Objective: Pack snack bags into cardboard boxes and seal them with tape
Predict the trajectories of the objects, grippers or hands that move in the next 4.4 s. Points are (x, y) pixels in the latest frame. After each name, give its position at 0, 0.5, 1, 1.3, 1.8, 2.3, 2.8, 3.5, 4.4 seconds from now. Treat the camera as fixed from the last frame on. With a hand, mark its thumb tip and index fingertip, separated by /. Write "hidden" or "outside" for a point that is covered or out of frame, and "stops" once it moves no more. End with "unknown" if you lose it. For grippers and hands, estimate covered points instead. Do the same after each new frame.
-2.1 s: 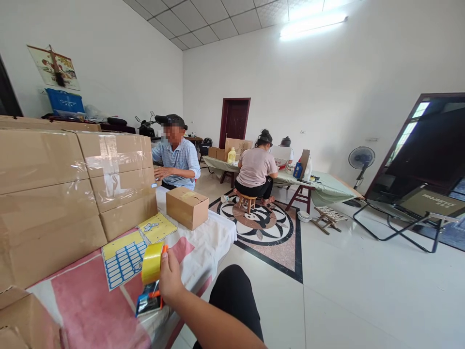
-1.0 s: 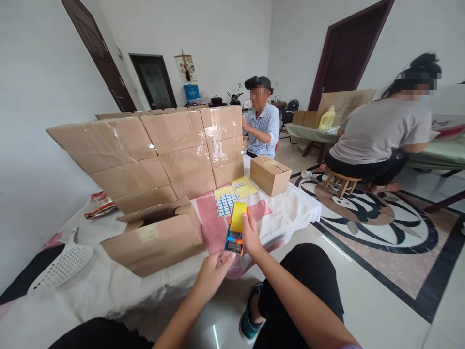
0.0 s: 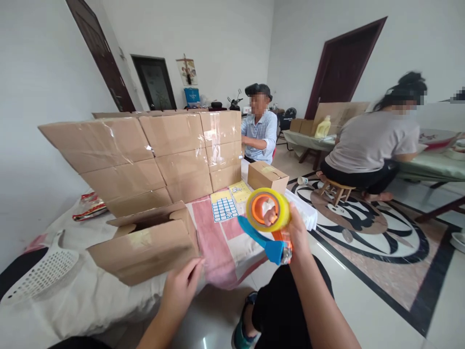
tape dispenser with yellow roll: (267, 223) (237, 213) stops
small cardboard box: (147, 246) (147, 246) (147, 246) (147, 246) (162, 243) (161, 238) (164, 241) (161, 240) (263, 190)
strip of clear tape: (206, 259) (179, 257) (189, 287) (167, 265) (113, 214) (137, 222) (151, 229) (152, 224) (268, 165)
left hand: (207, 258)/(209, 263) (172, 253)/(179, 256) unknown
right hand: (279, 198)/(265, 207) (239, 204)/(244, 202) (194, 284)/(193, 289) (174, 282)/(175, 294) (103, 216)/(125, 219) (139, 215)/(142, 219) (155, 219)/(155, 222) (173, 226)/(176, 208) (280, 202)/(296, 179)

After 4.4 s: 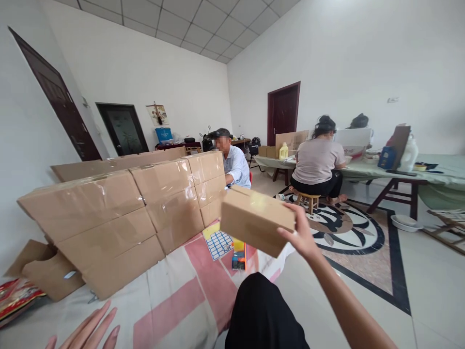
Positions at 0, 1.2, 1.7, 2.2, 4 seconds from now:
small cardboard box: (257, 221) (265, 218) stops
small cardboard box: (54, 273) (54, 273) (59, 273) outside (124, 330)
red and white snack bag: (16, 296) (16, 296) (16, 296) (16, 296) (118, 298)
right hand: (274, 228)/(280, 207) (267, 222)/(280, 211) unknown

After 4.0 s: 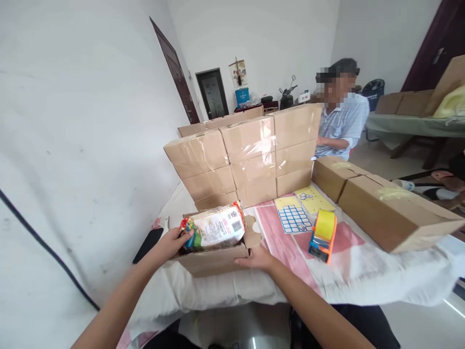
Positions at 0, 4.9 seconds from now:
red and white snack bag: (213, 228) (205, 235)
left hand: (194, 230)/(189, 235) (177, 242)/(181, 231)
right hand: (234, 263)/(233, 228) (234, 256)/(241, 222)

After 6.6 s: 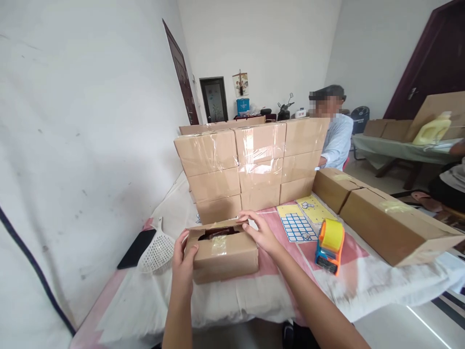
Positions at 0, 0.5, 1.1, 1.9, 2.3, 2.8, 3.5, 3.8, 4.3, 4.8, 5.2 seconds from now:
tape dispenser with yellow roll: (330, 245) (330, 245) (329, 244) (315, 267) (333, 254) (367, 251) (326, 244) stops
strip of clear tape: hidden hidden hidden hidden (336, 294) (289, 266) (299, 294) (305, 293) (312, 290) (362, 312) outside
left hand: (195, 241)/(187, 231) (223, 249)/(223, 238) (231, 256)/(228, 236) (323, 288)/(319, 296) (351, 317)/(338, 330) (292, 280)/(285, 282) (297, 296)/(293, 292) (297, 293)/(294, 297) (304, 292)/(295, 315) (240, 259)/(234, 259) (226, 231)/(214, 211)
right hand: (242, 224)/(238, 214) (250, 236)/(243, 228) (330, 231)/(331, 227) (332, 260)/(321, 268) (357, 239)/(337, 243) (410, 245)/(376, 241) (308, 295)/(307, 295) (318, 284)/(316, 289) (322, 292)/(323, 293) (360, 311)/(360, 323) (325, 335)/outside

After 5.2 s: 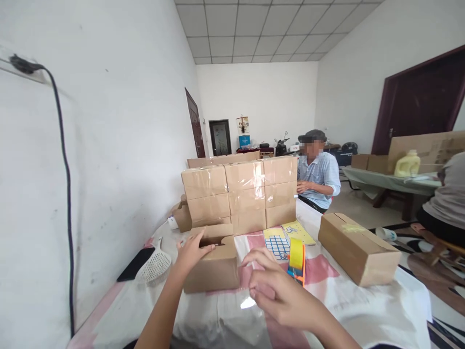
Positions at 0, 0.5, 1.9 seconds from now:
strip of clear tape: (248, 301) (222, 229) (203, 245)
left hand: (212, 244)/(205, 228) (210, 243)/(210, 235) (201, 267)/(197, 240)
right hand: (253, 291)/(253, 301) (223, 225)/(227, 232) (204, 237)/(203, 243)

